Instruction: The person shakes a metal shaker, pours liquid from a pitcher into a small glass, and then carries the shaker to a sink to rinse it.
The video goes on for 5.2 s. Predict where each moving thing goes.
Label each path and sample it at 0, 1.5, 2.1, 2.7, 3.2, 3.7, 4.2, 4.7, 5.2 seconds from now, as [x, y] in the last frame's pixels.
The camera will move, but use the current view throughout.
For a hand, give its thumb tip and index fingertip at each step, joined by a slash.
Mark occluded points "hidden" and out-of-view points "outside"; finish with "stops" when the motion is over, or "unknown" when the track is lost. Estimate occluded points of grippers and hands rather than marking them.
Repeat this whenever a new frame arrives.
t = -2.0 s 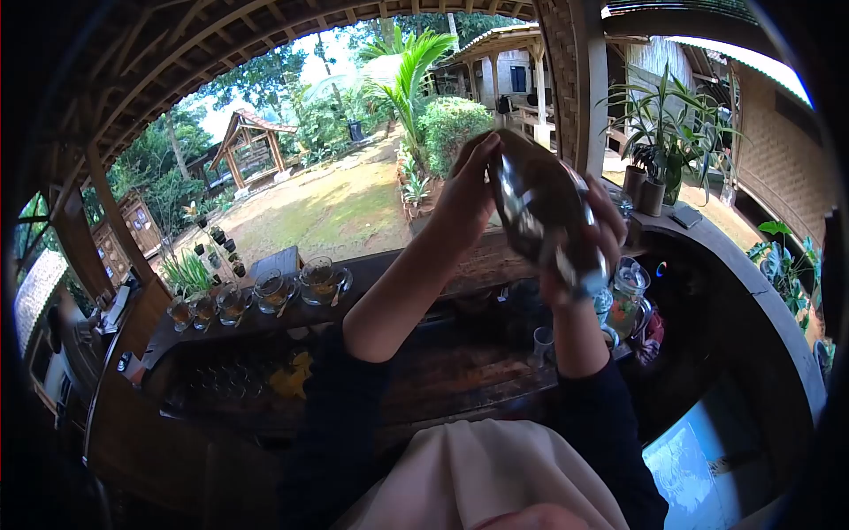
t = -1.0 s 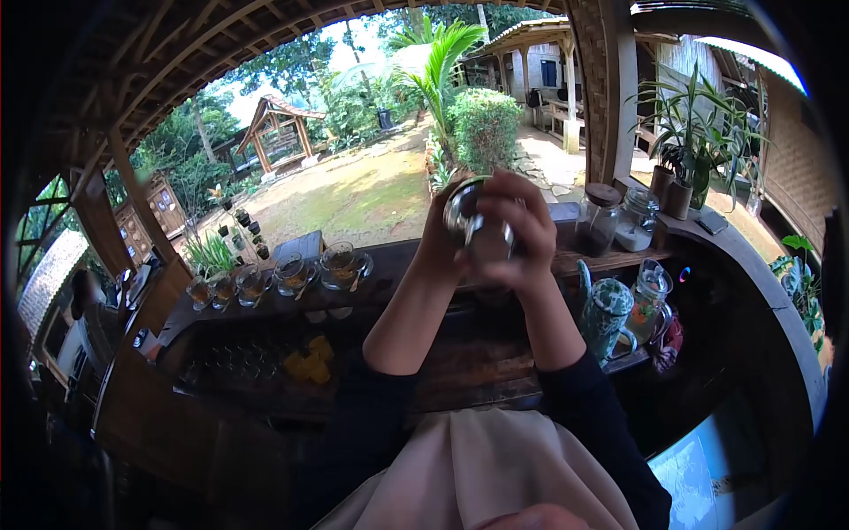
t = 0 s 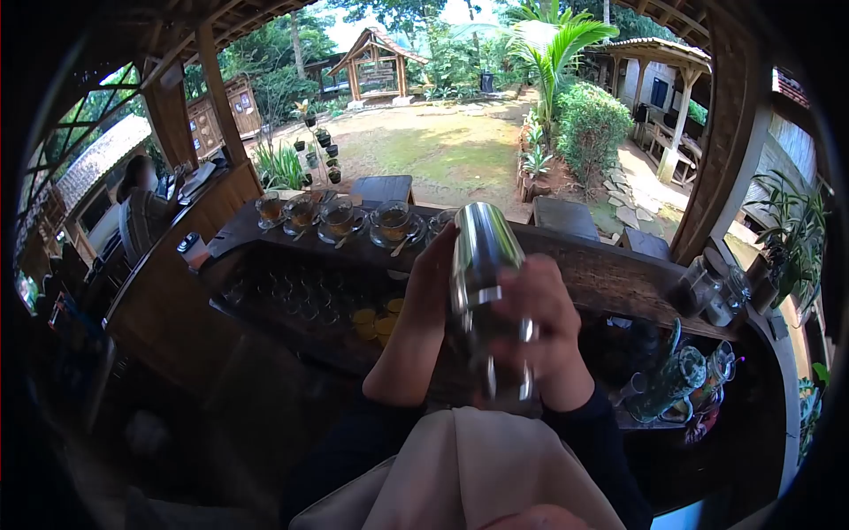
steel cocktail shaker: [488, 291] [377, 302] [530, 278] [737, 297] [738, 314] [625, 275] [436, 249] [327, 259] [350, 285]
small steel shaker cap: [505, 384] [353, 409] [542, 297] [766, 322] [758, 343] [651, 281] [450, 241] [322, 247] [357, 273]
left hand: [436, 235]/[464, 204] [346, 238]/[396, 224] [509, 236]/[544, 239] [707, 278]/[718, 268] [720, 272]/[737, 276] [598, 261]/[619, 253] [414, 241]/[444, 235] [319, 255]/[336, 246] [331, 288]/[348, 286]
right hand: [486, 354]/[492, 345] [368, 372]/[356, 378] [523, 330]/[545, 282] [742, 336]/[771, 301] [724, 365]/[767, 329] [618, 328]/[652, 281] [405, 275]/[431, 228] [300, 278]/[312, 240] [322, 296]/[334, 265]

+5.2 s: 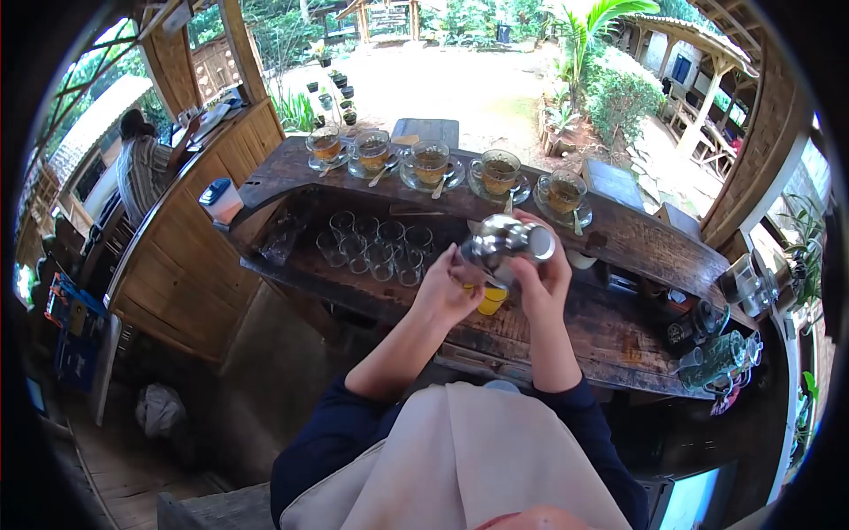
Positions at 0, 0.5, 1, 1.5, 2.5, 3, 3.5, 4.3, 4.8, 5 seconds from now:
steel cocktail shaker: [499, 250] [489, 327] [482, 334] [470, 343] [471, 339] [466, 339] [481, 323] [521, 297] [516, 286] [516, 280]
small steel shaker cap: [536, 242] [525, 291] [518, 315] [503, 320] [558, 328] stops
left hand: [447, 248]/[465, 247] [481, 368]/[481, 321] [469, 363]/[462, 315] [460, 381]/[468, 333] [467, 375]/[462, 314] [467, 377]/[459, 319] [485, 369]/[473, 314] [489, 303]/[481, 265] [483, 288]/[477, 267] [483, 286]/[475, 266]
right hand: [506, 271]/[516, 231] [513, 293]/[513, 281] [505, 306]/[515, 311] [494, 311]/[505, 318] [545, 329]/[556, 316] [543, 330]/[557, 313] [499, 369]/[516, 322] [522, 339]/[545, 309] [530, 311]/[548, 295] [530, 304]/[551, 285]

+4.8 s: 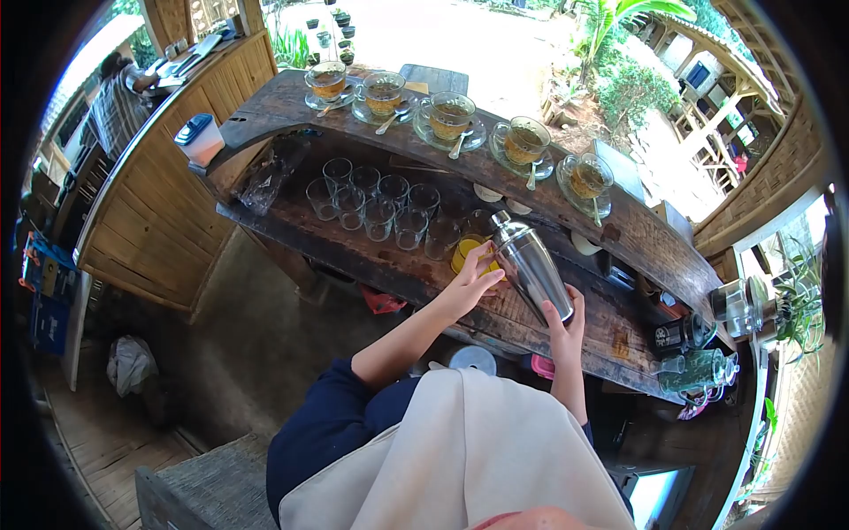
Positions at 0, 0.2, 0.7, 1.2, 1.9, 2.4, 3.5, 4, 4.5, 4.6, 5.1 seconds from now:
steel cocktail shaker: [532, 272] [534, 266] [530, 243] [527, 230] [520, 216] [506, 202] [503, 202] [514, 207] [533, 269] [531, 283] [536, 312]
left hand: [499, 269]/[489, 242] [498, 267]/[488, 241] [495, 262]/[485, 246] [492, 258]/[484, 242] [491, 248]/[487, 234] [477, 248]/[484, 231] [476, 253]/[485, 233] [476, 266]/[489, 237] [466, 261]/[511, 261] [471, 267]/[515, 268] [541, 343]/[528, 281]
right hand: [545, 302]/[562, 285] [547, 295]/[568, 277] [554, 268]/[576, 248] [548, 243]/[570, 217] [536, 218]/[562, 191] [516, 195]/[541, 170] [505, 194]/[532, 168] [521, 215]/[549, 177] [542, 323]/[577, 293] [538, 340]/[570, 323] [551, 331]/[557, 315]

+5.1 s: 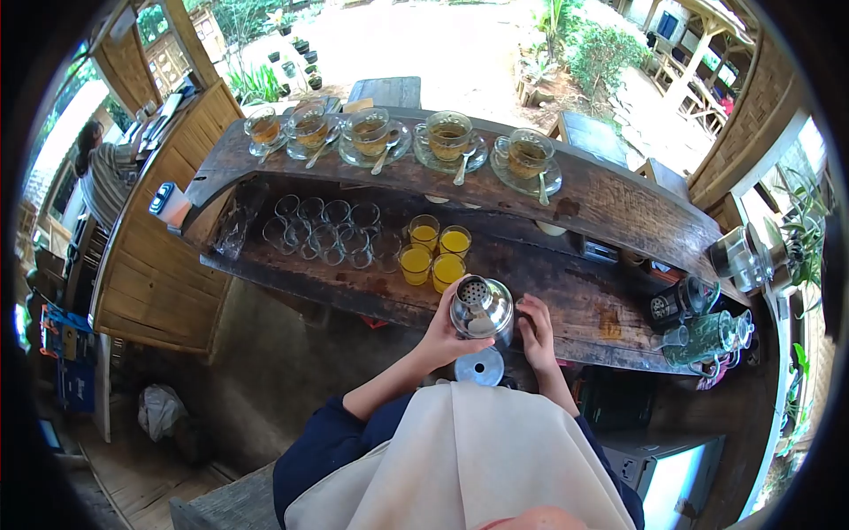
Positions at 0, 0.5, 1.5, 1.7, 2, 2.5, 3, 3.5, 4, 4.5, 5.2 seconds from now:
steel cocktail shaker: [482, 311] [533, 315] [674, 313] [673, 310] [669, 309] [664, 300] stops
small steel shaker cap: hidden [554, 296] [691, 318] [691, 314] [688, 303] [679, 287] stops
small clear measuring glass: [674, 338] [674, 338] [674, 338] [674, 338] [674, 338] [674, 338] [674, 338] [674, 338] [672, 337] [668, 350] [667, 356]
left hand: [487, 344]/[468, 281] [538, 347]/[518, 281] [655, 338]/[656, 289] [658, 335]/[657, 287] [656, 336]/[658, 288] [660, 326]/[654, 276] [658, 321]/[649, 277] [634, 334]/[637, 319] [661, 360]/[666, 329] [666, 361]/[669, 347] [661, 365]/[666, 356]
right hand: [516, 325]/[518, 308] [547, 303]/[556, 285] [680, 317]/[691, 297] [679, 311]/[689, 293] [662, 310]/[680, 294] [680, 328]/[702, 305] [722, 376]/[730, 369] [710, 367]/[723, 362] [710, 368]/[715, 360] [711, 367]/[715, 360] [717, 360]/[721, 355]

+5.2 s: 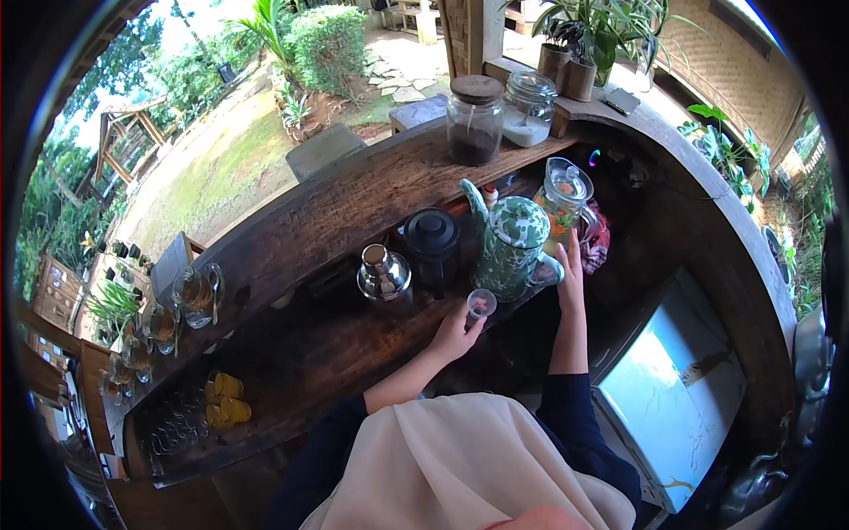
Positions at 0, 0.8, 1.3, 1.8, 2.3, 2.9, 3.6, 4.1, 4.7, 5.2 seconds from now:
small clear measuring glass: [480, 306] [479, 304] [479, 304] [479, 302] [479, 305] [479, 304] [480, 305] [461, 320] [373, 360] [346, 371]
lidded glass pitcher with orange print: [562, 199] [562, 199] [563, 199] [564, 196] [565, 200] [581, 242] [578, 321] [538, 331] [442, 337] [379, 355]
left hand: [483, 320]/[481, 305] [483, 319]/[481, 305] [483, 319]/[480, 303] [483, 318]/[480, 304] [483, 319]/[480, 305] [483, 319]/[480, 307] [484, 320]/[479, 307] [466, 333]/[459, 317] [390, 366]/[384, 353] [368, 378]/[363, 365]
right hand: [561, 247]/[567, 232] [587, 212]/[579, 208] [597, 201]/[584, 196] [593, 202]/[582, 194] [596, 203]/[584, 191] [618, 245]/[607, 228] [635, 319]/[616, 298] [602, 307]/[575, 293] [485, 287]/[473, 280] [407, 306]/[411, 287]

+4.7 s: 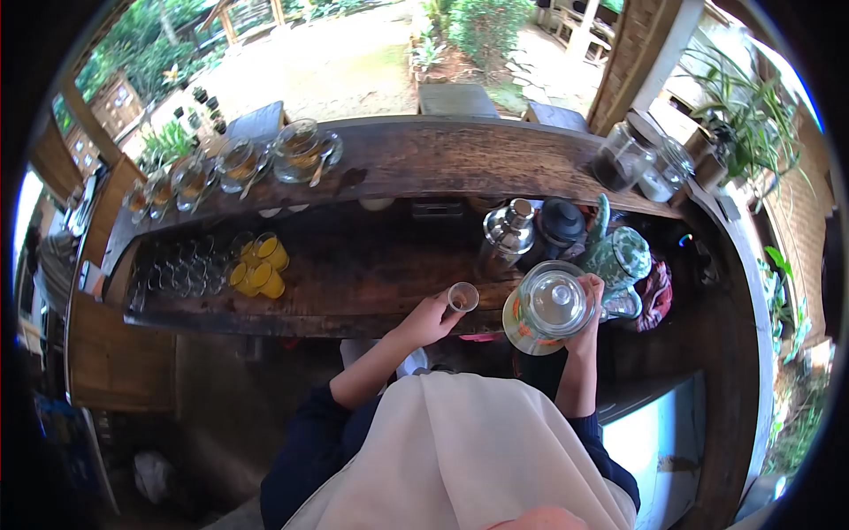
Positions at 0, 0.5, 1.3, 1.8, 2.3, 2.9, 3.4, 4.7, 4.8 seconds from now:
small clear measuring glass: [462, 299] [433, 296] [419, 293] [414, 294] [412, 294] [410, 297] stops
lidded glass pitcher with orange print: [547, 307] [500, 294] [478, 289] [470, 290] stops
left hand: [463, 314]/[465, 300] [436, 315]/[437, 301] [424, 312]/[422, 291] [421, 311]/[421, 299] [425, 308]/[426, 288] [422, 312]/[424, 291] [421, 314]/[422, 292] [419, 318]/[415, 306] [418, 317]/[415, 304]
right hand: [592, 287]/[579, 277] [532, 266]/[534, 253] [496, 273]/[513, 254] [479, 281]/[503, 256] [467, 285]/[493, 255] [464, 295]/[495, 258] [464, 286]/[484, 260] stops

